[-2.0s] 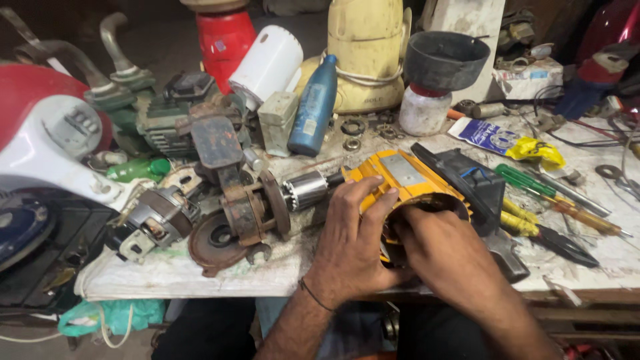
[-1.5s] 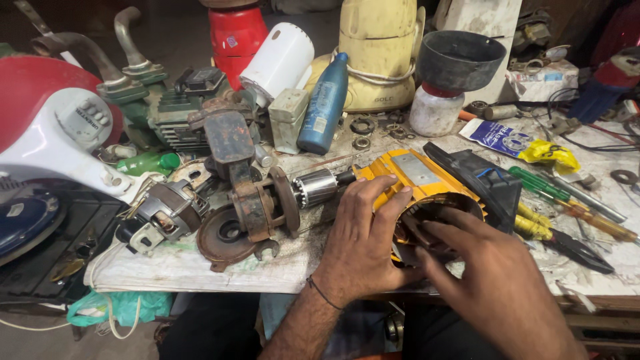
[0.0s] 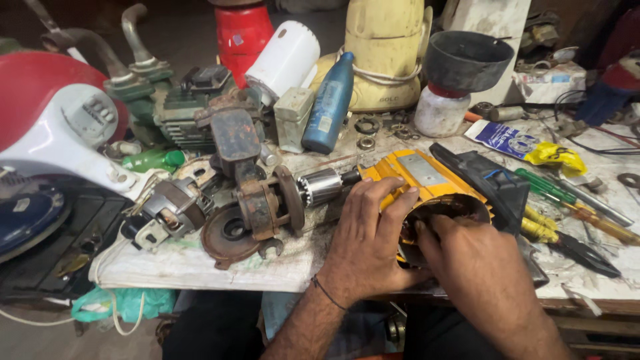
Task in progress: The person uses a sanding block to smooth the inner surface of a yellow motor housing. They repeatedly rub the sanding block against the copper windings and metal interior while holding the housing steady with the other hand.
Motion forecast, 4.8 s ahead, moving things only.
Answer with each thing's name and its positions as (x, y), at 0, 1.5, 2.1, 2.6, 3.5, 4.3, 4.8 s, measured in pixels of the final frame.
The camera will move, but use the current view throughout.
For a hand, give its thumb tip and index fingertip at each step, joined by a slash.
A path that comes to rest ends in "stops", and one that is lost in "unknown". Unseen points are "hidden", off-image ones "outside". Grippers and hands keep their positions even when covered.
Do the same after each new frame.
right hand: (421, 236)/(436, 234) (427, 240)/(435, 235) (435, 245)/(435, 238) (437, 243)/(438, 235) (430, 249)/(426, 224) (437, 251)/(430, 229) (439, 254)/(434, 240)

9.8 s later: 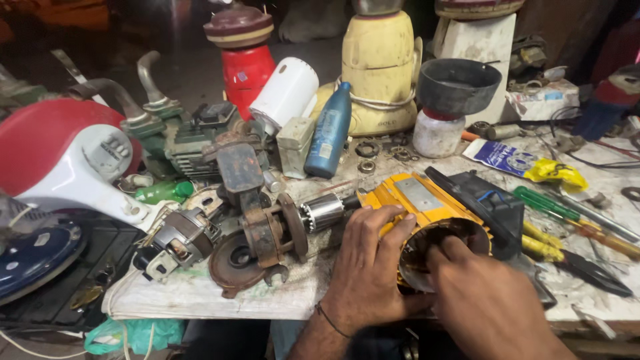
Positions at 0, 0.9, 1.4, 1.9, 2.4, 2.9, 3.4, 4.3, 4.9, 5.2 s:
dark reddish-brown sanding block: hidden hidden (421, 249) (427, 250) (479, 267) (522, 300) (420, 288) (416, 342) (419, 347) (411, 345)
left hand: (438, 294)/(411, 215) (438, 289)/(408, 216) (441, 295)/(408, 216) (443, 296)/(406, 216) (432, 297)/(407, 217) (437, 298)/(407, 217) (402, 278)/(387, 214) (398, 277)/(385, 214) stops
right hand: (437, 280)/(435, 264) (424, 255)/(432, 258) (427, 264)/(438, 269) (419, 258)/(424, 252) (510, 290)/(496, 265) (552, 297)/(539, 289) (433, 323)/(443, 301) (420, 350)/(412, 329) (426, 351)/(423, 352) (421, 345)/(405, 329)

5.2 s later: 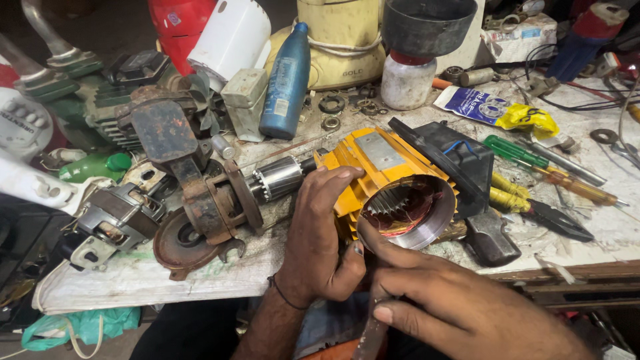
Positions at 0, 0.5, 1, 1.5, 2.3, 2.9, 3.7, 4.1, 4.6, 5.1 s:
dark reddish-brown sanding block: (378, 308) (386, 308) (377, 243) hidden hidden hidden (456, 246) (453, 265) (443, 258) (417, 255)
left hand: (359, 243)/(340, 175) (359, 245)/(342, 173) (358, 246)/(341, 177) (356, 249)/(343, 173) (357, 246)/(340, 177) (355, 247)/(342, 171) (360, 223)/(337, 169) (355, 222)/(340, 161) (356, 218)/(343, 155) (360, 217)/(350, 160)
right hand: (387, 308)/(373, 292) (395, 306)/(378, 286) (386, 287)/(387, 255) (418, 273)/(414, 247) (410, 269)/(403, 240) (421, 268)/(424, 245) (474, 248)/(478, 232) (468, 268)/(472, 249) (448, 271)/(457, 243) (427, 283)/(420, 252)

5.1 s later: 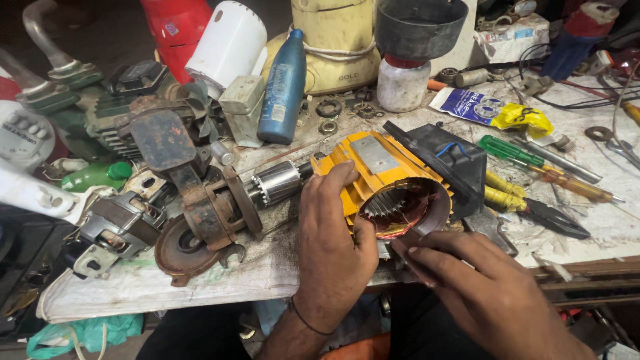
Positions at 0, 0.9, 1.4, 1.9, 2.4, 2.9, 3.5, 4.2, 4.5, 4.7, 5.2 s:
dark reddish-brown sanding block: (415, 256) (387, 261) (389, 259) (403, 251) (393, 246) (388, 252) (384, 242) (394, 238) (431, 236) (459, 234) (481, 229)
left hand: (357, 220)/(346, 164) (339, 257)/(351, 183) (345, 250)/(353, 188) (338, 247)/(351, 186) (337, 247)/(350, 187) (337, 244)/(350, 185) (337, 245)/(350, 184) (334, 244)/(348, 186) (342, 244)/(345, 188) stops
right hand: (426, 283)/(417, 253) (409, 281)/(388, 249) (397, 264)/(382, 234) (398, 254)/(389, 235) (380, 253)/(377, 229) (372, 261)/(370, 227) (378, 253)/(369, 225) (378, 244)/(370, 230) (416, 252)/(408, 234) (447, 254)/(444, 241) (464, 245)/(445, 220)

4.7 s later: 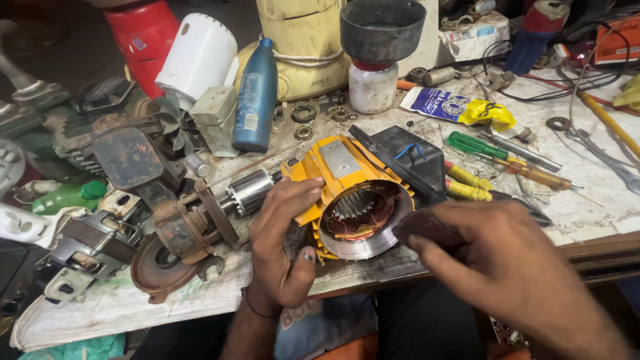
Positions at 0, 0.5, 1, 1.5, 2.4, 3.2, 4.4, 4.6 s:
dark reddish-brown sanding block: (432, 230) (450, 224) (451, 230) (452, 228) (438, 215) (432, 230) (385, 244) (391, 242)
left hand: (313, 247)/(317, 191) (315, 249)/(317, 193) (318, 249)/(319, 192) (318, 250)/(319, 195) (324, 249)/(322, 192) (322, 247)/(320, 193) (362, 249)/(325, 189) (361, 257)/(331, 193)
right hand: (421, 250)/(419, 237) (434, 240)/(416, 217) (449, 247)/(432, 224) (452, 247)/(441, 229) (442, 231)/(437, 213) (438, 255)/(432, 213) (402, 282)/(364, 243) (410, 272)/(377, 237)

